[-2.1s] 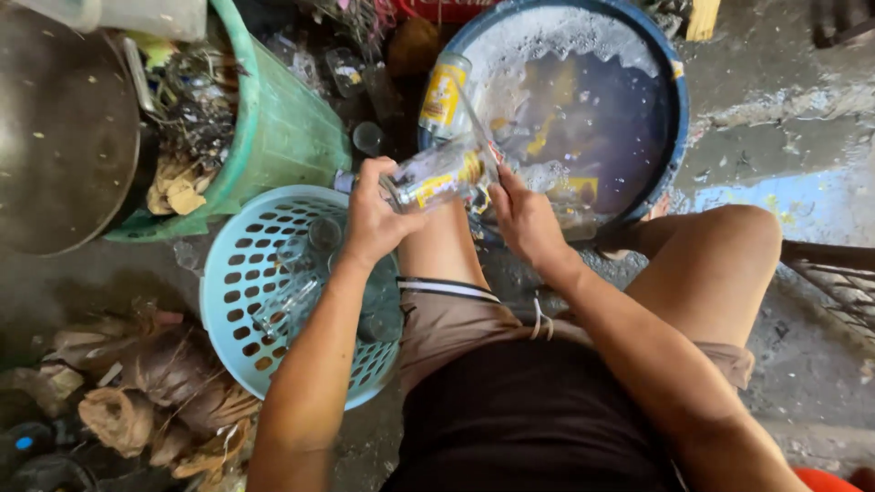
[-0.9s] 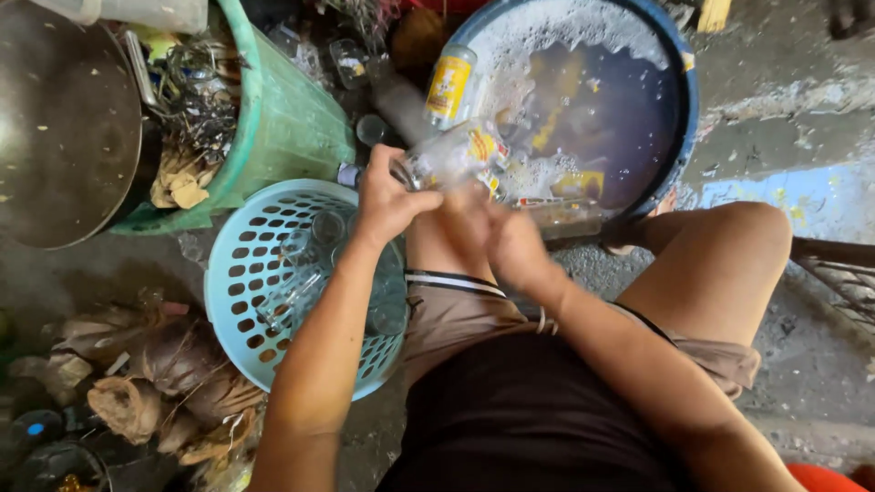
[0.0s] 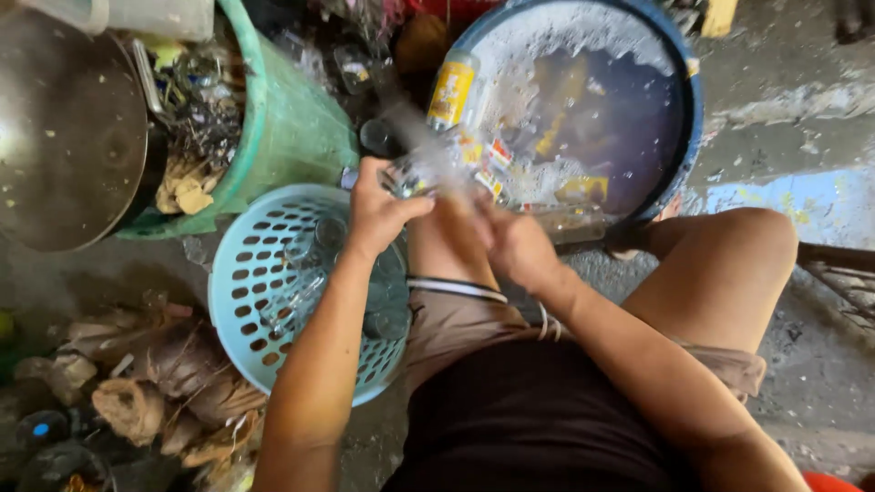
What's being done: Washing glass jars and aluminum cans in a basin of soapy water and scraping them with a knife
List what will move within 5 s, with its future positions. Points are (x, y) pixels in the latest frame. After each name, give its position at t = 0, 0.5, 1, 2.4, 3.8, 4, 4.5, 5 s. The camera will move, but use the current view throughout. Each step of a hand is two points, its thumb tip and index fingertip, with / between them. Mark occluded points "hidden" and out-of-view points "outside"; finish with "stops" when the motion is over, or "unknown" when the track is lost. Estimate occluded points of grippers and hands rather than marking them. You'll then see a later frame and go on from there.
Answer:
clear glass jar: (435, 164) (518, 124) (550, 99) (533, 114) (468, 165) (467, 172) (460, 165) (452, 163)
kitchen knife: (427, 148) (651, 159) (615, 150) (586, 118) (494, 149) (430, 160) (423, 156) (501, 129)
left hand: (432, 203)/(395, 165) (508, 150)/(489, 114) (537, 123)/(529, 89) (515, 91)/(508, 131) (467, 200)/(430, 161) (463, 207)/(428, 164) (450, 202)/(415, 166) (444, 199)/(408, 154)
right hand: (475, 220)/(475, 192) (624, 176)/(610, 191) (607, 160)/(597, 178) (584, 169)/(585, 182) (510, 220)/(503, 200) (480, 234)/(473, 207) (472, 229)/(467, 208) (520, 187)/(503, 195)

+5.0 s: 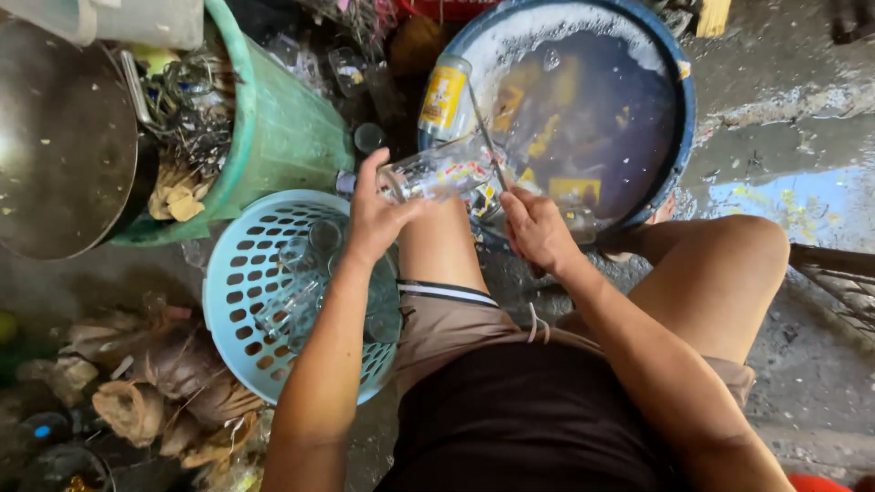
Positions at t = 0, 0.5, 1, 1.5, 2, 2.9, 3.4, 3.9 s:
clear glass jar: (439, 171) (447, 172) (438, 170) (435, 169) (437, 162) (435, 163) (440, 164) (467, 159)
kitchen knife: (487, 137) (458, 154) (415, 140) (410, 142) (407, 165) (457, 178) (419, 147) (455, 152)
left hand: (431, 207)/(395, 162) (439, 210)/(407, 163) (433, 208)/(407, 161) (430, 197)/(398, 161) (431, 198)/(400, 161) (431, 195)/(404, 168) (437, 207)/(404, 161) (454, 189)/(435, 143)
right hand: (506, 195)/(491, 202) (468, 213)/(469, 192) (462, 214)/(459, 182) (466, 224)/(465, 197) (464, 225)/(461, 212) (474, 226)/(471, 200) (483, 214)/(483, 205) (500, 202)/(495, 207)

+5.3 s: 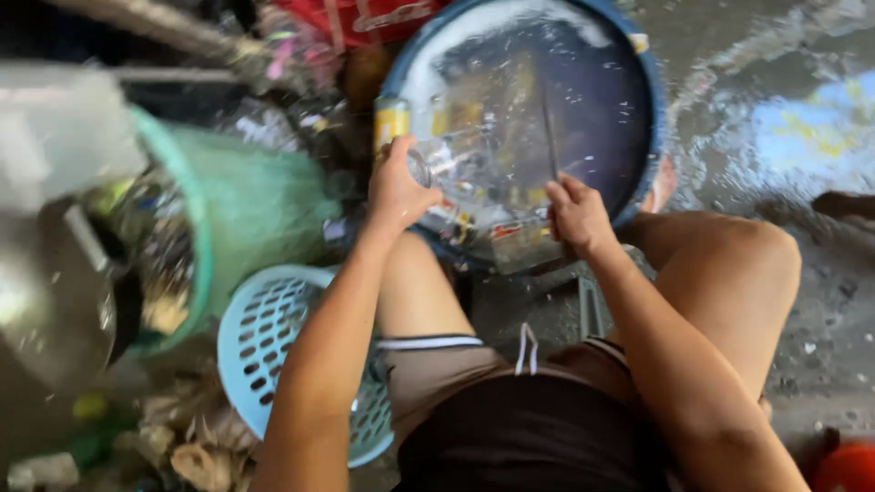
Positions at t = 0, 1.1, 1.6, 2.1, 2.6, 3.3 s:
clear glass jar: (448, 157) (386, 230) (376, 229) (366, 240) (374, 245) (365, 236)
kitchen knife: (550, 130) (399, 238) (404, 243) (390, 241) (380, 232) (389, 232)
left hand: (434, 193)/(415, 144) (387, 269)/(353, 233) (374, 261)/(351, 244) (376, 270)/(338, 240) (382, 280)/(341, 238) (370, 277)/(333, 243)
right hand: (546, 184)/(550, 178) (425, 288)/(422, 258) (427, 297)/(426, 265) (429, 296)/(427, 265) (427, 290)/(426, 261) (457, 297)/(438, 265)

